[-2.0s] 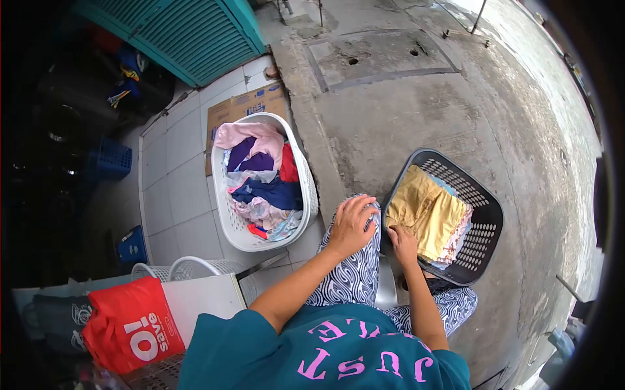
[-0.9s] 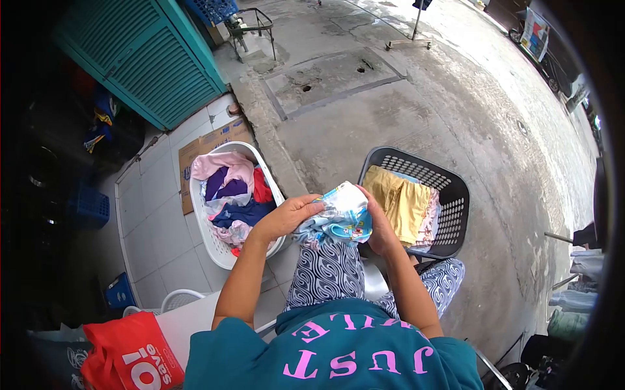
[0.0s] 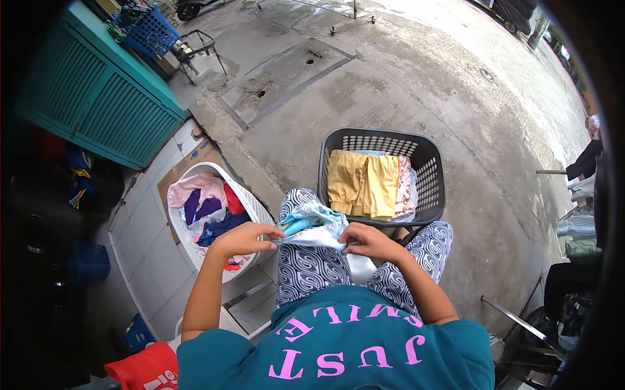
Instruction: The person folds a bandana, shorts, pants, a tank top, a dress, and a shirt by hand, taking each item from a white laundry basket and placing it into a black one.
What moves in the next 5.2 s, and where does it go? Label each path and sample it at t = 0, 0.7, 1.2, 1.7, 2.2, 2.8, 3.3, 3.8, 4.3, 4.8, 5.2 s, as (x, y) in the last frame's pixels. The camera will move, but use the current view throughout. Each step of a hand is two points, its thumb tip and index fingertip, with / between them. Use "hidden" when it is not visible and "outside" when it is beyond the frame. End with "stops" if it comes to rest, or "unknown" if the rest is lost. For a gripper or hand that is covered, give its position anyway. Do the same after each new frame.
light blue cartoon-print underpants: (312, 226) (321, 244) (355, 215) (368, 226) (362, 134) (362, 207) (373, 206) (387, 157) (380, 185) stops
left hand: (274, 240)/(279, 233) (329, 219)/(313, 212) (337, 218)/(343, 216) (354, 245)/(352, 236) (304, 171)/(318, 143) (332, 187)/(339, 181) (350, 188)/(350, 182) (362, 163)/(364, 157) (324, 217)/(321, 205) (260, 209)/(252, 204) (254, 223)/(255, 219)
right hand: (348, 252)/(343, 242) (328, 222)/(329, 214) (379, 194)/(366, 194) (369, 207)/(365, 202) (426, 167)/(420, 151) (407, 196)/(403, 190) (408, 211)/(411, 205) (421, 181)/(419, 171) (387, 231)/(393, 222) (393, 231)/(394, 221) (396, 216)/(395, 209)

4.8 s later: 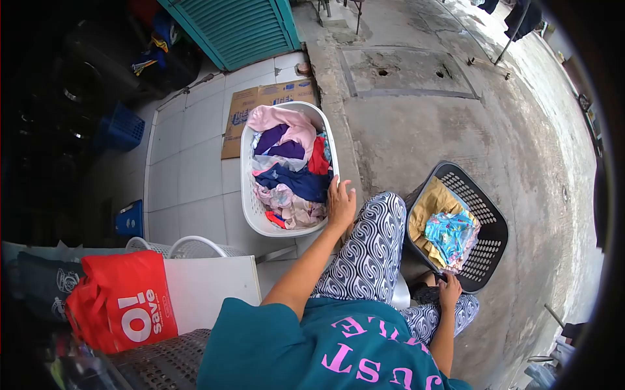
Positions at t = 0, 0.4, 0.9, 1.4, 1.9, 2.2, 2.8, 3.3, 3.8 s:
navy shirt with pink collar: (297, 181) (293, 180) (366, 215) (488, 200) (435, 242) (390, 270) (386, 237) (451, 266) (508, 225)
left hand: (353, 191)/(347, 180) (328, 194)/(331, 191) (450, 222)/(460, 214) (467, 92)/(470, 62) (343, 284)/(352, 273) (335, 301)/(348, 291) (340, 238)/(340, 230) (426, 229)/(441, 205) (474, 202)/(480, 199)
right hand: (440, 282)/(446, 274) (451, 271)/(454, 265) (420, 231)/(432, 197) (532, 215)/(539, 210) (455, 324)/(459, 313) (419, 329)/(417, 320) (417, 274)/(422, 260) (487, 297)/(492, 281) (517, 263)/(519, 254)

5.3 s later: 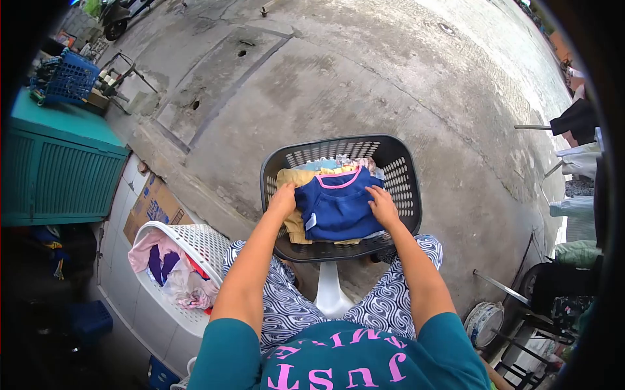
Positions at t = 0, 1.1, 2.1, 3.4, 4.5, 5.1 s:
pale pink elastic-waist shorts: hidden hidden hidden (206, 296) (254, 311) (263, 306)
left hand: (287, 194)/(293, 184) (322, 205)/(319, 194) (316, 218)/(317, 192) (192, 293)/(191, 292) (238, 339)/(238, 336) (235, 287)/(239, 281)
right hand: (370, 202)/(367, 188) (378, 202)/(376, 193) (354, 218)/(366, 197) (233, 370)/(209, 348) (288, 293)/(287, 286) (284, 287)/(279, 283)

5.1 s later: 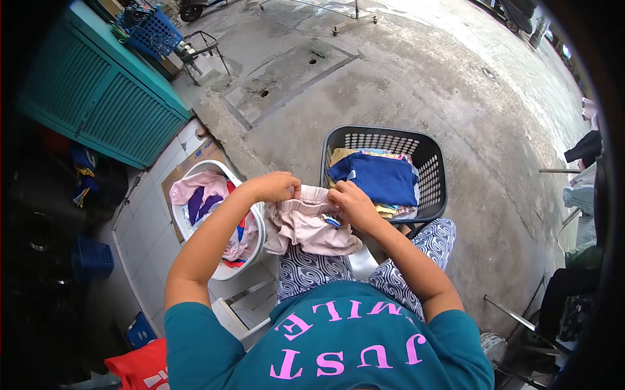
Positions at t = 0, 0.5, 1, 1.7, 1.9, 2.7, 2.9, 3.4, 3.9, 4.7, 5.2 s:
pale pink elastic-waist shorts: (311, 222) (326, 173) (338, 184) (330, 76) (317, 221) (317, 166) (318, 178) (338, 198) (346, 205) (415, 159) (408, 177)
left hand: (292, 199)/(296, 197) (294, 167)/(294, 147) (298, 175)/(298, 163) (287, 94)/(308, 44) (281, 221)/(290, 220) (287, 166)/(285, 155) (284, 154)/(285, 148) (341, 182)/(322, 158) (360, 201)/(333, 143) (323, 200)/(325, 185) (310, 210)/(313, 204)
right hand: (336, 206)/(333, 199) (378, 165)/(370, 158) (379, 173)/(382, 163) (397, 96)/(379, 54) (354, 167)/(339, 154) (370, 165)/(360, 154) (368, 168)/(359, 162) (342, 162)/(344, 154) (356, 193)/(359, 162) (432, 160)/(431, 148) (407, 206)/(403, 200)

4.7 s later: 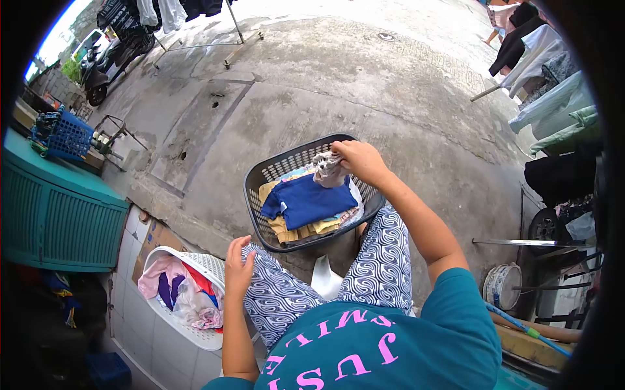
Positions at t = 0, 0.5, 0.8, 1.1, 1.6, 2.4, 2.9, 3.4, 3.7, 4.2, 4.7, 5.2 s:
pale pink elastic-waist shorts: (329, 169) (337, 181) stops
pink cartoon-print top: hidden hidden hidden (208, 303) (219, 290) (156, 292) (167, 206) (172, 195) (192, 231) (241, 253) (252, 244) (291, 205)
left hand: (255, 254)/(251, 239) (252, 264)/(252, 258) (246, 265)/(225, 256) (230, 279)/(227, 275) (235, 282)/(231, 278) (135, 265)/(131, 258) (89, 204)/(82, 197) (101, 216)/(103, 204) (117, 270)/(111, 267) (169, 280)/(187, 264) (183, 269)/(184, 262) (211, 204)/(214, 193)
right hand: (342, 166)/(335, 156) (347, 210)/(341, 206) (342, 208)/(340, 205) (340, 216)/(336, 208) (336, 233)/(329, 228) (151, 270)/(146, 252) (232, 175)/(223, 165) (221, 116)/(207, 111) (269, 164)/(271, 158) (307, 195)/(288, 212) (307, 209)/(305, 208) (365, 170)/(353, 157)

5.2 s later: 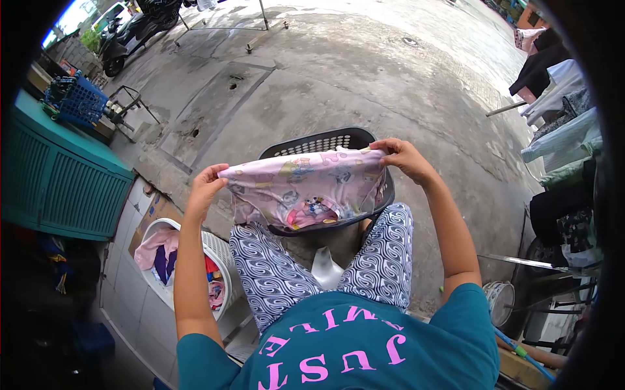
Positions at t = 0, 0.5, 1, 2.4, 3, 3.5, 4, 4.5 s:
pink cartoon-print top: (305, 187) (322, 159) (317, 188) stops
pink dress with white tulle: (156, 244) (156, 244) (156, 244) (137, 278) (148, 270) (170, 197) (235, 256) (240, 256)
left hand: (224, 177)/(228, 167) (261, 175)/(260, 173) (256, 218)/(248, 210) (125, 277)/(118, 278) unknown
right hand: (381, 162)/(371, 148) (386, 159)/(388, 154) (367, 194)/(366, 188) (300, 197)/(293, 196) (225, 221)/(231, 202) (259, 86)/(249, 88) (237, 292)/(227, 283) (239, 261)/(232, 248)

